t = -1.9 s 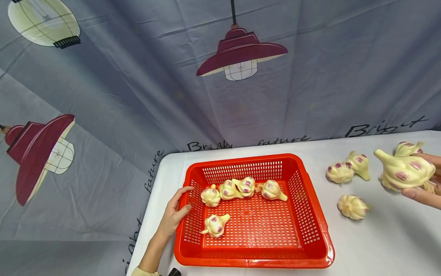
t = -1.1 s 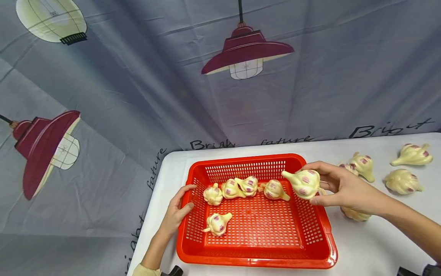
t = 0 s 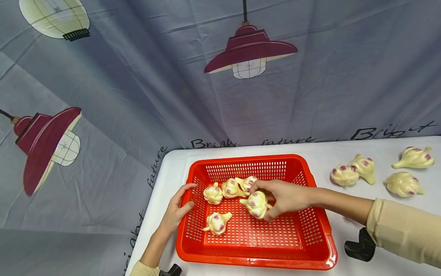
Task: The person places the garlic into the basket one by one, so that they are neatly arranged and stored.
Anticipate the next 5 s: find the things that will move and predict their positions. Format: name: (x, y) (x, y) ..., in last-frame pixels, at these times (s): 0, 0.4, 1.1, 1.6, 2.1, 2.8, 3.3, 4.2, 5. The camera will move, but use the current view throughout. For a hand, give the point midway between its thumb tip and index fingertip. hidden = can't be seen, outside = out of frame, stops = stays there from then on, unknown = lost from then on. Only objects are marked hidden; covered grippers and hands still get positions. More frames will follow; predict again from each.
cream garlic bulb with purple marks: (257, 204) (247, 204) (237, 211) stops
right hand: (263, 208) (254, 208) (242, 215) (239, 215) (238, 216) (241, 190) (277, 173) (351, 185) (396, 218)

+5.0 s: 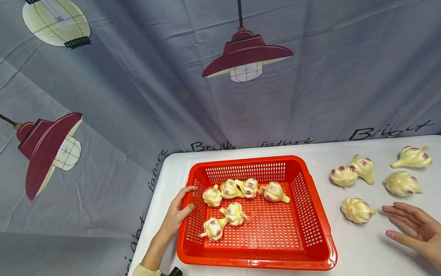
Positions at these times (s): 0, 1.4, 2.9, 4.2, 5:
cream garlic bulb with purple marks: (357, 210) (350, 201) (368, 171) (277, 168) (246, 187)
right hand: (396, 217) (353, 199) (372, 173) (284, 170) (248, 188)

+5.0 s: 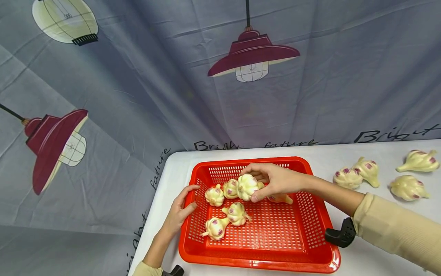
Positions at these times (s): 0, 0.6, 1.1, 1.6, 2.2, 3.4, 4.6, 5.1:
cream garlic bulb with purple marks: (249, 187) (256, 209) (256, 211) (258, 214) stops
right hand: (251, 188) (260, 213) (259, 216) (259, 215) (253, 189) (349, 192) unknown

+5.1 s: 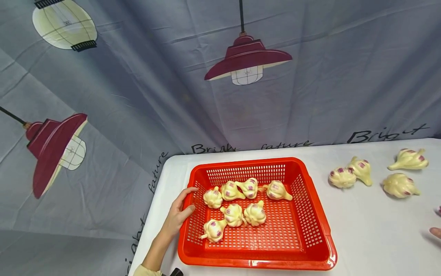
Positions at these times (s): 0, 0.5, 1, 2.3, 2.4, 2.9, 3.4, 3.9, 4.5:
cream garlic bulb with purple marks: (400, 186) (400, 186) (400, 186) (402, 177) (402, 175) (402, 163) (362, 167) (322, 171) (281, 183)

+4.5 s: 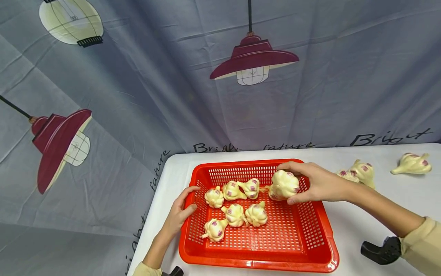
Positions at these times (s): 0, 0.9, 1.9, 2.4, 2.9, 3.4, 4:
cream garlic bulb with purple marks: (285, 184) (273, 208) (274, 215) (275, 215) stops
right hand: (286, 187) (274, 212) (279, 223) (273, 220) (266, 203) (295, 184) (350, 186)

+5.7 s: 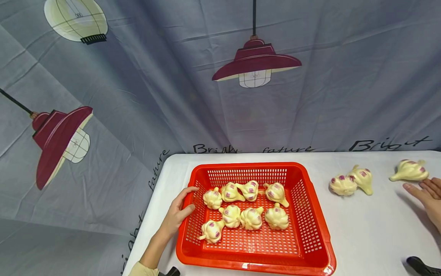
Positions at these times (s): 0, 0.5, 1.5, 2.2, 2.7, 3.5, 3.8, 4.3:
cream garlic bulb with purple marks: (411, 171) (412, 170) (411, 171) (412, 165) (409, 145) (336, 163) (304, 177) (275, 195)
right hand: (431, 182) (425, 171) (409, 169) (408, 167) (405, 143) (338, 163) (307, 177) (277, 197)

